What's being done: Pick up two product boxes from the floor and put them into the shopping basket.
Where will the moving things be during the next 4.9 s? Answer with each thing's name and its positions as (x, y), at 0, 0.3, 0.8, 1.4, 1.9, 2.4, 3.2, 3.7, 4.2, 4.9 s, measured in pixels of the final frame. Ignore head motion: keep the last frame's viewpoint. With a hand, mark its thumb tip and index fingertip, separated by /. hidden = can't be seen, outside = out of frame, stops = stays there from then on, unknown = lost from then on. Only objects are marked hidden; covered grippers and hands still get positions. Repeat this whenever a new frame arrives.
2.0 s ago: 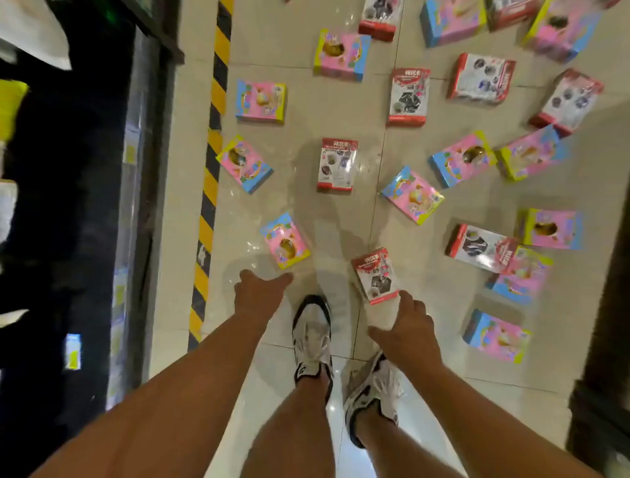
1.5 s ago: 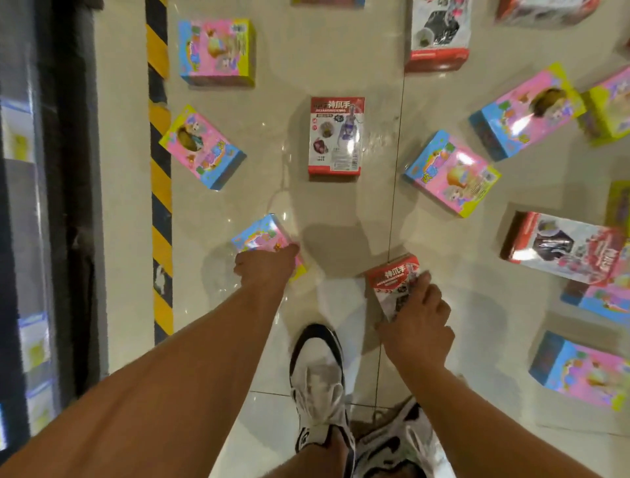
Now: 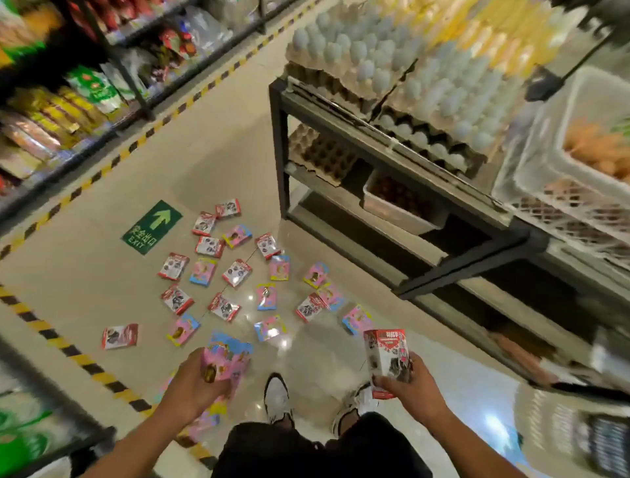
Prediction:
pink, blue and yellow toy box: (225, 367) (332, 351) (512, 426) outside outside outside outside outside outside outside
red and white toy box: (388, 361) (465, 444) outside outside outside outside outside outside outside outside
left hand: (228, 392)/(221, 367) (338, 373)/(330, 344) (524, 457)/(499, 418) outside outside outside outside outside outside outside
right hand: (379, 385)/(391, 363) (454, 476)/(469, 463) outside outside outside outside outside outside outside outside

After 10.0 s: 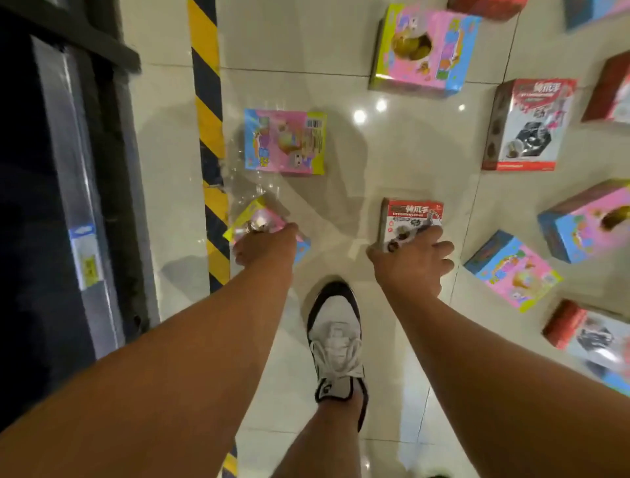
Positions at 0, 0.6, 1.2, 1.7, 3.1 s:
pink, blue and yellow toy box: (266, 230) (299, 267) hidden hidden hidden
red and white toy box: (411, 227) (411, 269) hidden hidden hidden
left hand: (292, 220)/(270, 247) (320, 271)/(303, 268) unknown
right hand: (369, 248)/(434, 230) (407, 274)/(427, 271) unknown

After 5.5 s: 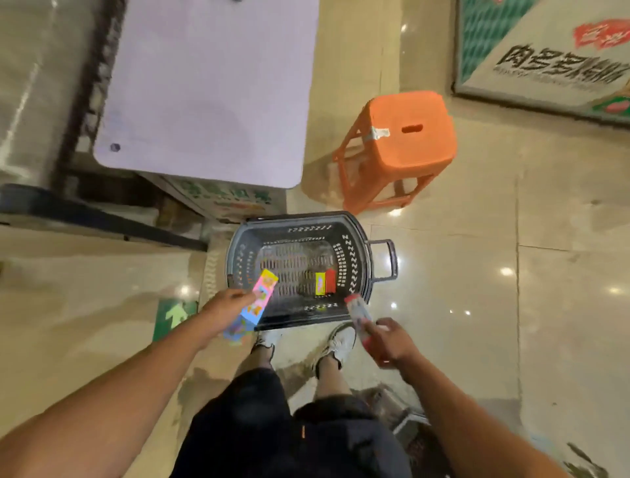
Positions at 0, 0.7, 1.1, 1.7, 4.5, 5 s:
pink, blue and yellow toy box: (253, 304) (290, 281) (292, 283) (298, 284) hidden hidden
red and white toy box: (363, 323) (318, 286) (306, 287) (310, 278) hidden hidden
left hand: (262, 296)/(253, 310) (288, 269)/(292, 279) (294, 275)/(295, 284) (295, 278)/(297, 289) outside outside
right hand: (361, 322)/(369, 332) (317, 274)/(314, 289) (308, 277)/(302, 282) (309, 282)/(308, 282) outside outside

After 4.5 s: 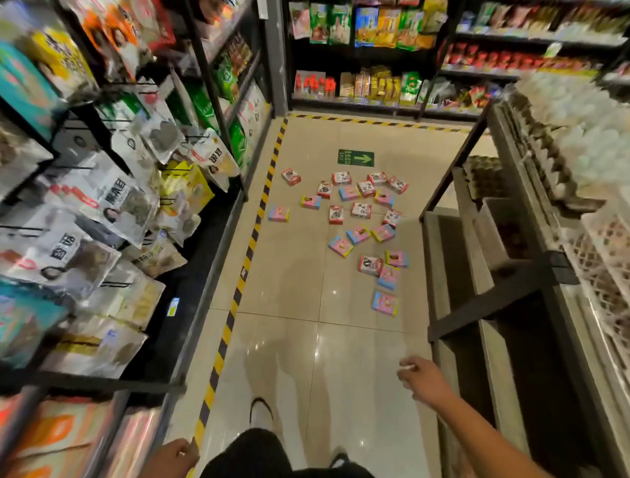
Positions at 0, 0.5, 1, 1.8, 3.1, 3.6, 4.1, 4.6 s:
pink, blue and yellow toy box: (279, 214) (279, 214) (279, 214) (279, 214) (285, 171) (302, 122) (314, 87) (334, 88)
pink, blue and yellow toy box: (311, 202) (311, 202) (311, 202) (311, 202) (321, 182) (347, 147) (348, 131) (321, 145)
left hand: (198, 435)/(197, 441) (204, 245)/(198, 249) (236, 175)/(230, 175) (272, 152)/(271, 156) (287, 168)/(281, 174) (300, 121)/(299, 120) (315, 82)/(304, 89) (333, 81)/(326, 89)
right hand: (403, 382)/(403, 376) (358, 302)/(362, 304) (359, 177)/(358, 210) (309, 163)/(316, 161) (320, 174)/(326, 184) (347, 139)/(349, 148) (348, 121)/(351, 131) (321, 135)/(320, 144)

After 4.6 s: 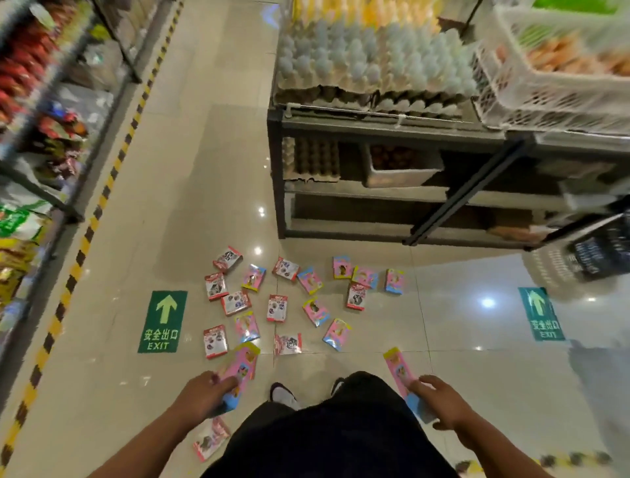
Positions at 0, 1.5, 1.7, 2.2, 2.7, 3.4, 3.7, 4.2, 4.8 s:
pink, blue and yellow toy box: (239, 375) (601, 282) outside outside outside outside outside outside outside
pink, blue and yellow toy box: (407, 382) outside outside outside outside outside outside outside outside
left hand: (241, 378)/(226, 396) (629, 282)/(586, 284) outside outside outside outside outside outside outside
right hand: (409, 385)/(414, 385) outside outside outside outside outside outside outside outside

